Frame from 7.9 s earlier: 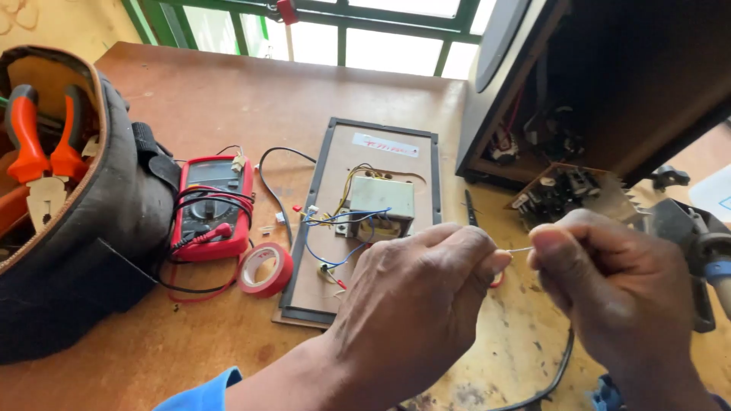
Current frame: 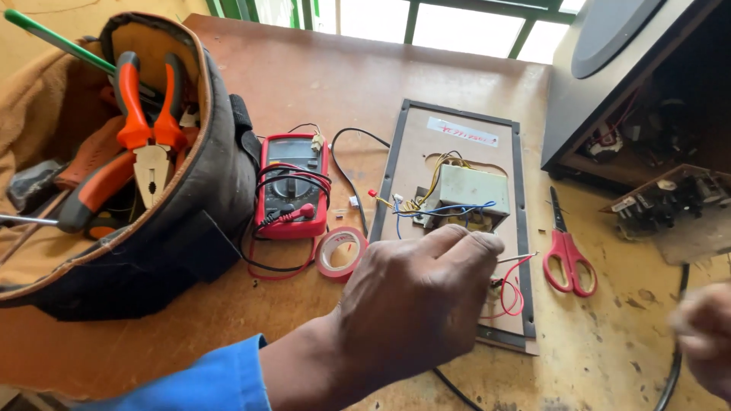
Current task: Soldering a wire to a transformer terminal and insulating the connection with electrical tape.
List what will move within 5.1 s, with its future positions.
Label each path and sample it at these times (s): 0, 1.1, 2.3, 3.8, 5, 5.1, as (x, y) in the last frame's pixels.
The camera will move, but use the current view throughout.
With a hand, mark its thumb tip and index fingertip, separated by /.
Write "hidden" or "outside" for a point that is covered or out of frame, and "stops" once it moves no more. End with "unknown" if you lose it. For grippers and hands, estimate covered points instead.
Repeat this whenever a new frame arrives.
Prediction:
roll of red electrical tape: (342, 252) (342, 252) (342, 252) (531, 246) (503, 236) (503, 237)
thin grey wire: (512, 258) (501, 252) (468, 198) stops
thin red wire: (511, 285) (505, 277) (506, 222) stops
left hand: (475, 267)/(480, 271) (484, 260)/(491, 256) (368, 215)/(374, 220) (498, 258)/(508, 228) (489, 264)/(497, 274) (490, 267)/(496, 275)
right hand: (695, 295)/(684, 335) (531, 268)/(528, 250) (517, 297)/(569, 189) (573, 234)/(552, 182) (538, 262)/(575, 221) (538, 266)/(572, 222)

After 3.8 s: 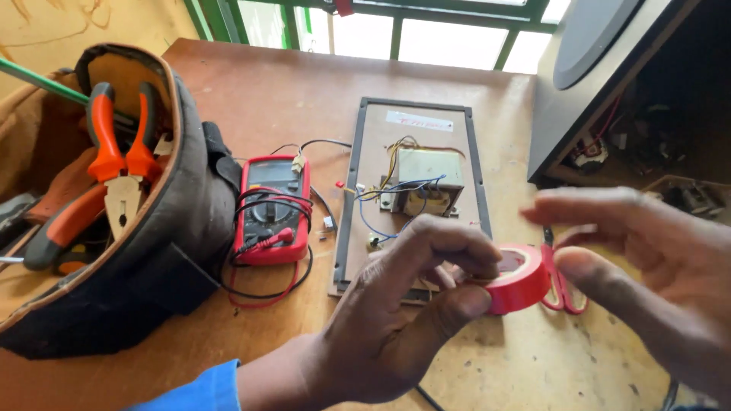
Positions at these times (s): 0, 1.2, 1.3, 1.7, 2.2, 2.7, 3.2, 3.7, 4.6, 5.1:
roll of red electrical tape: (512, 279) (487, 263) (487, 264) (492, 267) (491, 263) (504, 276) (512, 304) (509, 324) (478, 309) (461, 313)
red-handled scissors: (555, 272) (555, 272) (555, 272) (555, 272) (555, 272) (555, 272) (555, 272) (555, 272) (556, 267) (589, 252)
short strip of red tape: hidden hidden hidden hidden hidden hidden (569, 314) (564, 318) (499, 280) (483, 242)
left hand: (476, 293)/(489, 258) (469, 299)/(478, 309) (471, 300)/(477, 310) (467, 304)/(470, 321) (464, 304)/(474, 317) (476, 321)/(486, 329) (514, 344)/(511, 310) (533, 353)/(536, 292) (475, 279)/(488, 286) (472, 291)/(501, 267)
right hand: (560, 259)/(538, 202) (527, 287)/(562, 244) (527, 292)/(560, 245) (524, 304)/(543, 258) (528, 301)/(575, 247) (557, 286)/(555, 283) (591, 319)/(592, 341) (606, 321)/(605, 329) (559, 302)/(575, 300) (605, 299)/(593, 258)

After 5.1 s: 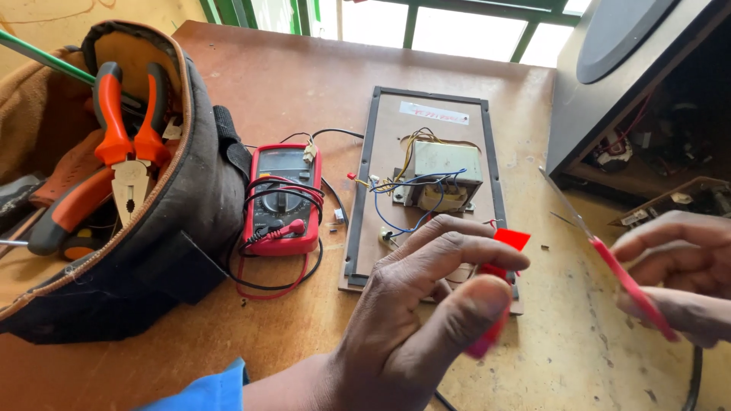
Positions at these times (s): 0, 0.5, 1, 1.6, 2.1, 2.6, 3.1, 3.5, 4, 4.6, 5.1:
roll of red electrical tape: (489, 317) (475, 298) (510, 313) (426, 301) (403, 333) stops
red-handled scissors: (605, 253) (608, 305) (605, 317) (600, 265) (567, 252) (561, 253) stops
short strip of red tape: (511, 241) (505, 234) (550, 261) (487, 237) (483, 252) (545, 250) (536, 212) (546, 217) (531, 224) (514, 264) (492, 255)
thin grey wire: (468, 227) (468, 227) (468, 227) (468, 227) (474, 233) (479, 239) (483, 243) (486, 250) (481, 259) hidden hidden
thin red wire: (510, 254) (510, 254) (510, 254) (510, 254) (510, 254) (497, 256) (485, 257) (480, 259) (473, 260) (453, 262) hidden
left hand: (500, 293)/(527, 268) (546, 360)/(519, 251) (538, 344)/(557, 272) (460, 319)/(491, 254) (484, 370)/(504, 215) (496, 393)/(526, 218) (482, 248)/(491, 227) (480, 253)/(482, 252) (476, 261)/(477, 265) (476, 258)/(481, 268) (468, 261)/(472, 274)
right hand: (620, 302)/(609, 260) (665, 401)/(606, 310) (652, 382)/(605, 317) (624, 310)/(628, 276) (576, 243)/(563, 237) (547, 268)/(522, 262) (497, 261)/(533, 228) (509, 257)/(550, 224) (507, 263)/(538, 233) (515, 265)/(542, 284) (484, 256)/(514, 275)

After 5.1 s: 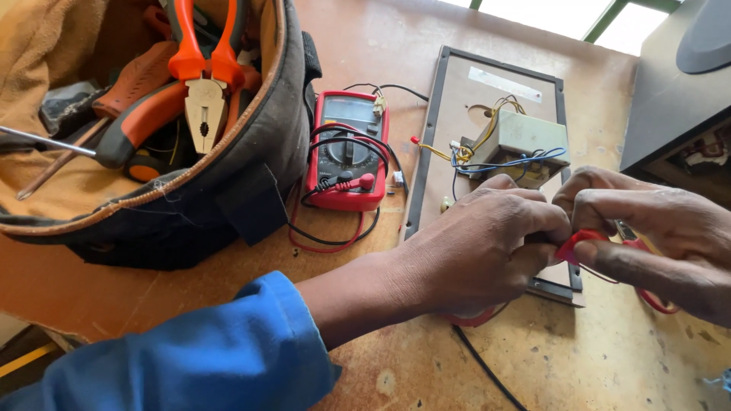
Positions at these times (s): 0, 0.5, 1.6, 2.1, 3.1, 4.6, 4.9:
short strip of red tape: (579, 245) (584, 240) (573, 206) (564, 208) (567, 225) (578, 222) (571, 221)
thin red wire: hidden hidden (567, 249) (574, 239) (577, 245) (587, 257) (579, 259)
left hand: (555, 248)/(554, 262) (552, 253)/(559, 261) (557, 227)/(558, 233) (555, 218)/(542, 217) (558, 213)/(555, 223) (579, 222)/(560, 227) (571, 221)/(552, 221)
right hand: (574, 245)/(598, 270) (566, 245)/(576, 263) (571, 231)/(604, 211) (567, 215)/(575, 207) (579, 223)/(572, 219) (578, 232)/(555, 248) (572, 239)/(553, 244)

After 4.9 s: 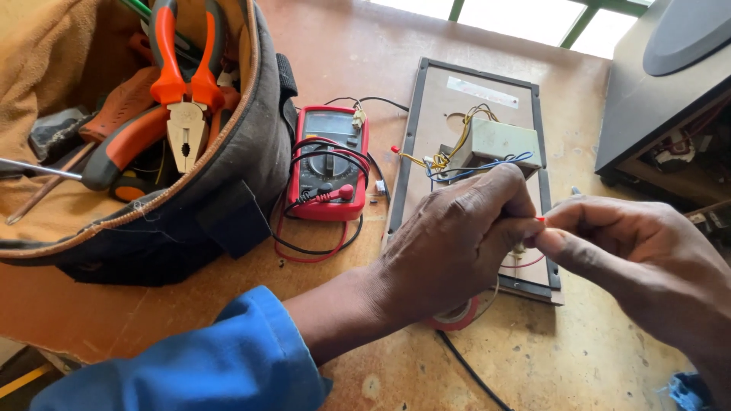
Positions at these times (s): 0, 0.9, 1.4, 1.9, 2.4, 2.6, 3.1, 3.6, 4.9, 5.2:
short strip of red tape: (540, 221) (530, 222) (526, 224) (521, 221) (516, 210) (518, 217) (521, 222) (525, 229) (530, 228) (518, 235)
thin red wire: (537, 258) (532, 260) (527, 261) (532, 256) (531, 259) (530, 261) (527, 261) (541, 252) (529, 259) (518, 260)
left hand: (535, 222)/(517, 223) (530, 226)/(513, 193) (522, 224)/(498, 193) (520, 223)/(496, 192) (509, 214)/(506, 173) (509, 220)/(520, 198) (505, 231)/(509, 222) (498, 238)/(531, 215) (517, 229)/(506, 230) (513, 237)/(483, 216)
right hand: (545, 239)/(528, 244) (529, 248)/(526, 237) (520, 248)/(534, 243) (524, 239)/(520, 246) (523, 223)/(526, 222) (525, 225)/(533, 228) (526, 234)/(524, 220) (537, 225)/(535, 249) (526, 241)/(523, 242) (516, 246)/(519, 237)

